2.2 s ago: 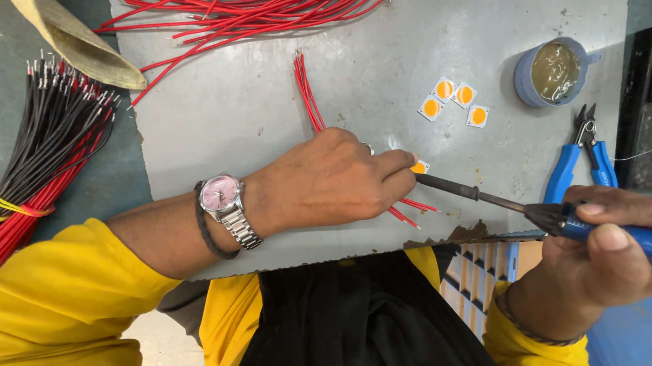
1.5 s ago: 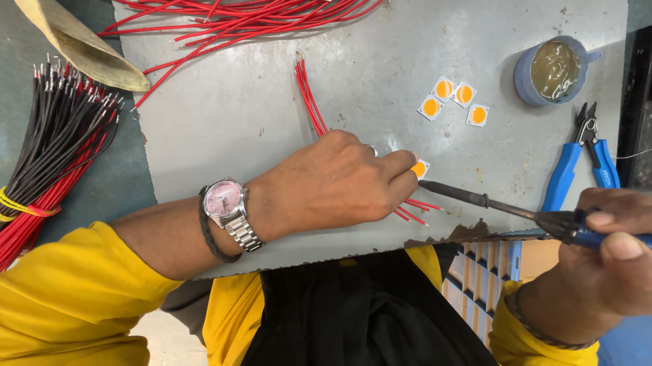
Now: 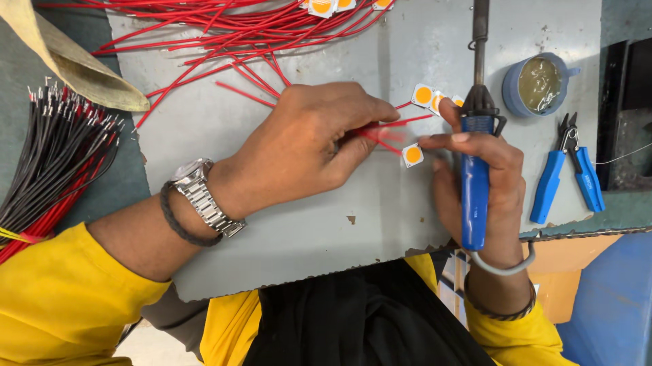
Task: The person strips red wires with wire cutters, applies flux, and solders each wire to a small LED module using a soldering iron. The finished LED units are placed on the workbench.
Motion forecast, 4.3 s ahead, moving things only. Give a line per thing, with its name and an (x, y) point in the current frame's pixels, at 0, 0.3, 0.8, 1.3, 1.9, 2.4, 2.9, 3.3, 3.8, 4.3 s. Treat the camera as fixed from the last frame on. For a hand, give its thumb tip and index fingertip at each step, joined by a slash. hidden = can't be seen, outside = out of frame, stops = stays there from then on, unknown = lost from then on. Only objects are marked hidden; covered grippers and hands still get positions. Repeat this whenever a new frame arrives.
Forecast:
blue-handled soldering iron: (478, 107) (470, 99) (466, 128) (476, 137) (574, 187) (547, 244) (529, 238) (545, 249) (513, 242) (511, 242)
square white LED module with yellow center: (413, 156) (415, 151) (414, 172) (422, 179) (422, 182) (422, 180) (423, 181) (421, 181) (420, 182) (416, 183)
small bunch of red wires: (285, 102) (292, 105) (301, 128) (315, 144) (319, 151) (321, 151) (323, 152) (322, 155) (320, 157) (316, 157)
red wire: (400, 106) (334, 128) stops
left hand: (369, 138)/(387, 120) (372, 161)/(374, 152) (379, 189)/(379, 174) (383, 195)/(389, 181) (387, 195)/(395, 182) (388, 195)/(394, 183) (386, 197)/(381, 191) (384, 197)/(383, 191) (380, 201)/(376, 196) (377, 203)/(379, 197)
right hand: (429, 158)/(462, 134) (418, 161)/(454, 138) (416, 181)/(459, 157) (426, 188)/(465, 171) (565, 215)/(595, 209) (589, 251)/(580, 245) (578, 258)/(562, 247) (583, 269)/(563, 255) (555, 259)/(551, 245) (551, 258)/(546, 245)

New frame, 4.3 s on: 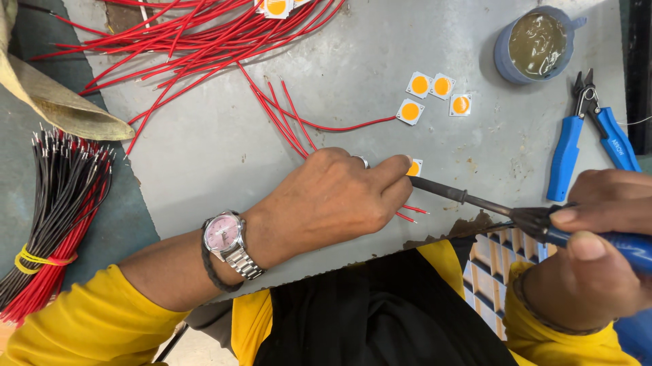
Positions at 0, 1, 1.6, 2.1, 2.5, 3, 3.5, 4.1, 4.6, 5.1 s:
blue-handled soldering iron: (532, 221) (553, 194) (457, 44) (497, 113) (490, 114) (530, 146) outside outside outside outside
square white LED module with yellow center: (410, 112) (410, 112) (359, 15) (388, 41) stops
square white LED module with yellow center: (413, 169) (407, 166) (350, 68) (364, 77) stops
square white LED module with yellow center: (419, 84) (419, 84) (415, 83) (434, 170) (424, 168) (411, 178) (395, 181) (389, 183) stops
small bunch of red wires: (307, 155) (304, 148) (228, 101) (262, 108) (299, 140) (308, 146) (290, 155) (282, 157) stops
red wire: (311, 125) (311, 125) (329, 52) (276, 85) stops
red wire: hidden hidden (318, 86) (251, 113) stops
left hand: (375, 193)/(375, 187) (371, 189)/(377, 176) (323, 113)/(320, 85) (348, 142)/(355, 127) (382, 195)/(377, 180) (376, 201)/(381, 182) (347, 213)/(367, 187) (340, 217)/(350, 197) (341, 221)/(349, 196) (336, 214)/(350, 194)
right hand: (580, 235)/(574, 221) (612, 216)/(606, 203) (447, 119)/(447, 85) (438, 177)/(485, 150) (428, 183)/(478, 163) (480, 199)/(534, 181) outside outside outside outside

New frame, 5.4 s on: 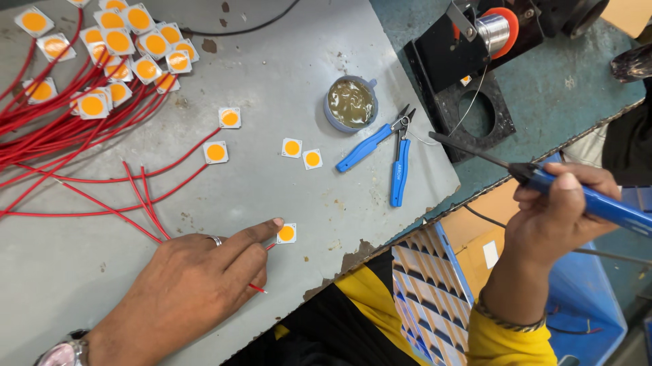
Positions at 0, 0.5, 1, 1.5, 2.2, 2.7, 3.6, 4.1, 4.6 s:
blue-handled soldering iron: (528, 175) (520, 200) (549, 212) (540, 214) (515, 196) (522, 196) (531, 184) (524, 175) (467, 210)
square white LED module with yellow center: (286, 233) (285, 234) (282, 236) (283, 236) (285, 235) (285, 235) (289, 233) (297, 224) (300, 221)
small bunch of red wires: (166, 239) (163, 240) (158, 240) (158, 242) (160, 242) (162, 242) (170, 238) (194, 225) (204, 222)
left hand: (245, 277)/(251, 255) (244, 278)/(247, 262) (247, 288)/(240, 274) (244, 284)/(241, 271) (250, 285)/(244, 264) (250, 285)/(243, 267) (255, 281)/(264, 249) (277, 253)/(274, 231) (277, 244)/(273, 231)
right hand: (571, 179)/(568, 180) (570, 200)/(573, 200) (598, 220)/(584, 219) (585, 221)/(586, 217) (553, 197)/(558, 195) (555, 195)/(561, 193) (562, 173)/(542, 181) (552, 181)/(526, 182) (507, 204)/(486, 207)

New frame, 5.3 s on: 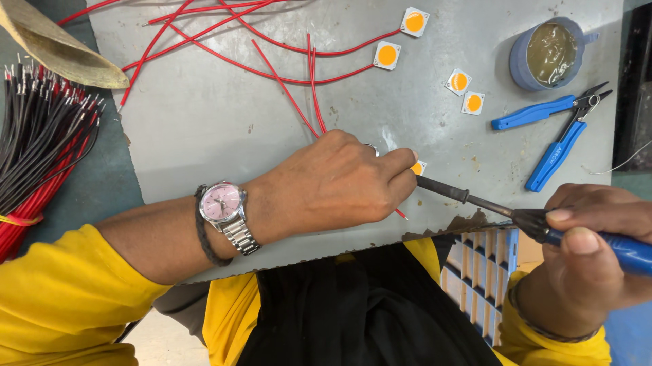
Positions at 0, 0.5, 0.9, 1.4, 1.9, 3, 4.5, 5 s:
blue-handled soldering iron: (532, 223) (539, 228) (525, 221) (526, 220) (543, 225) (528, 118) (583, 220) (559, 213)
square white LED module with yellow center: (417, 169) (416, 169) (415, 169) (415, 169) (414, 170) (408, 48) stops
square white LED module with yellow center: (458, 81) (458, 81) (458, 81) (458, 81) (458, 81) (458, 81) (416, 158) (415, 155)
red wire: hidden hidden hidden hidden hidden (259, 75) (313, 127) (312, 128)
left hand: (381, 185)/(372, 178) (378, 183)/(374, 177) (377, 183)/(372, 177) (376, 184)/(374, 176) (377, 187)/(375, 179) (364, 122)/(380, 104) (377, 167)/(376, 161) (377, 169)/(375, 162)
right hand: (580, 230)/(569, 220) (589, 240)/(578, 228) (569, 231)/(563, 221) (574, 228)/(570, 221) (593, 238)/(575, 229) (453, 159)/(501, 142) outside/(615, 236) (631, 231)/(602, 228)

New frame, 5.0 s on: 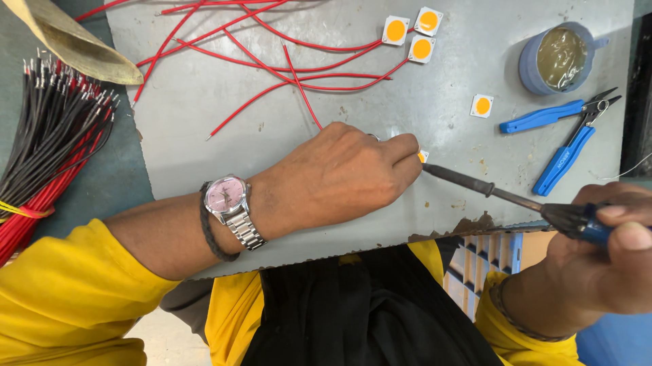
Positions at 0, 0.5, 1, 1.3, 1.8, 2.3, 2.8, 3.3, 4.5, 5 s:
blue-handled soldering iron: (563, 218) (535, 211) (552, 216) (532, 208) (543, 214) (542, 217) (522, 214) (539, 216) (600, 185) (625, 144)
square white LED module with yellow center: (421, 49) (421, 49) (421, 49) (421, 49) (421, 49) (421, 49) (421, 49) (421, 49) (421, 49) (400, 39)
red wire: (309, 87) (309, 87) (309, 87) (309, 87) (309, 87) (309, 87) (309, 87) (309, 87) (309, 87) (370, 80)
left hand: (384, 169)/(382, 162) (383, 170)/(380, 165) (384, 172)/(382, 166) (383, 173)/(378, 170) (381, 176)/(378, 170) (381, 176)/(379, 171) (381, 175)/(378, 171) (380, 176)/(379, 170) (338, 53)/(335, 56) (334, 59)/(327, 63)
right hand: (636, 237)/(606, 233) (600, 218)/(588, 217) (609, 226)/(614, 228) (592, 213)/(578, 210) (603, 224)/(596, 220) (590, 223)/(598, 224) (580, 216)/(570, 213) (592, 224)/(577, 219) outside/(627, 218) (646, 218)/(603, 194)

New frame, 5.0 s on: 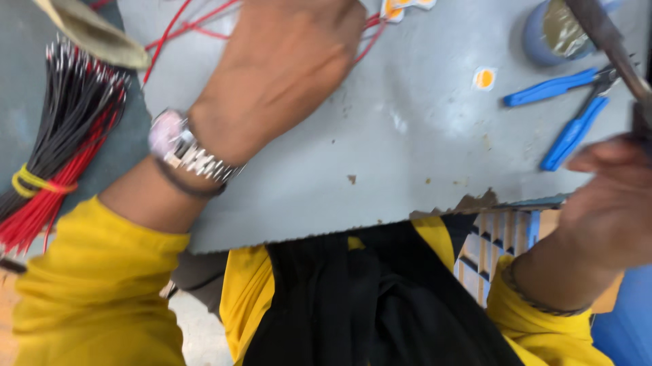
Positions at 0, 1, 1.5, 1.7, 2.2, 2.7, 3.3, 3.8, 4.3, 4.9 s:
blue-handled soldering iron: (644, 112) (492, 87) (484, 94) (478, 99) (582, 127) (574, 203) (534, 208) (536, 208) (545, 206) (548, 211)
square white LED module with yellow center: (394, 8) outside stops
square white LED module with yellow center: (485, 78) (432, 127) (421, 133) (420, 138) (422, 137) (423, 137) (421, 139) (418, 140) (417, 141) (413, 144)
red wire: (365, 51) (326, 93) stops
red wire: hidden hidden (314, 92) (325, 101) (328, 101) (330, 101) (327, 104) (325, 105) (324, 108) (322, 109)
left hand: (331, 33)/(324, 38) (307, 15)/outside (385, 156)/(388, 137) (382, 159)/(390, 147) (383, 156)/(387, 146) (386, 152)/(380, 149) (382, 154)/(378, 151) (381, 158)/(385, 150) (379, 161)/(386, 151) (376, 160)/(383, 150)
right hand: outside/(620, 167) (437, 143)/(475, 117) (427, 147)/(468, 121) (423, 151)/(464, 126) (546, 173)/(590, 154) (640, 211)/(651, 212) (586, 223)/(579, 209) (587, 226)/(577, 223) (590, 222)/(580, 206) (593, 230)/(582, 224)

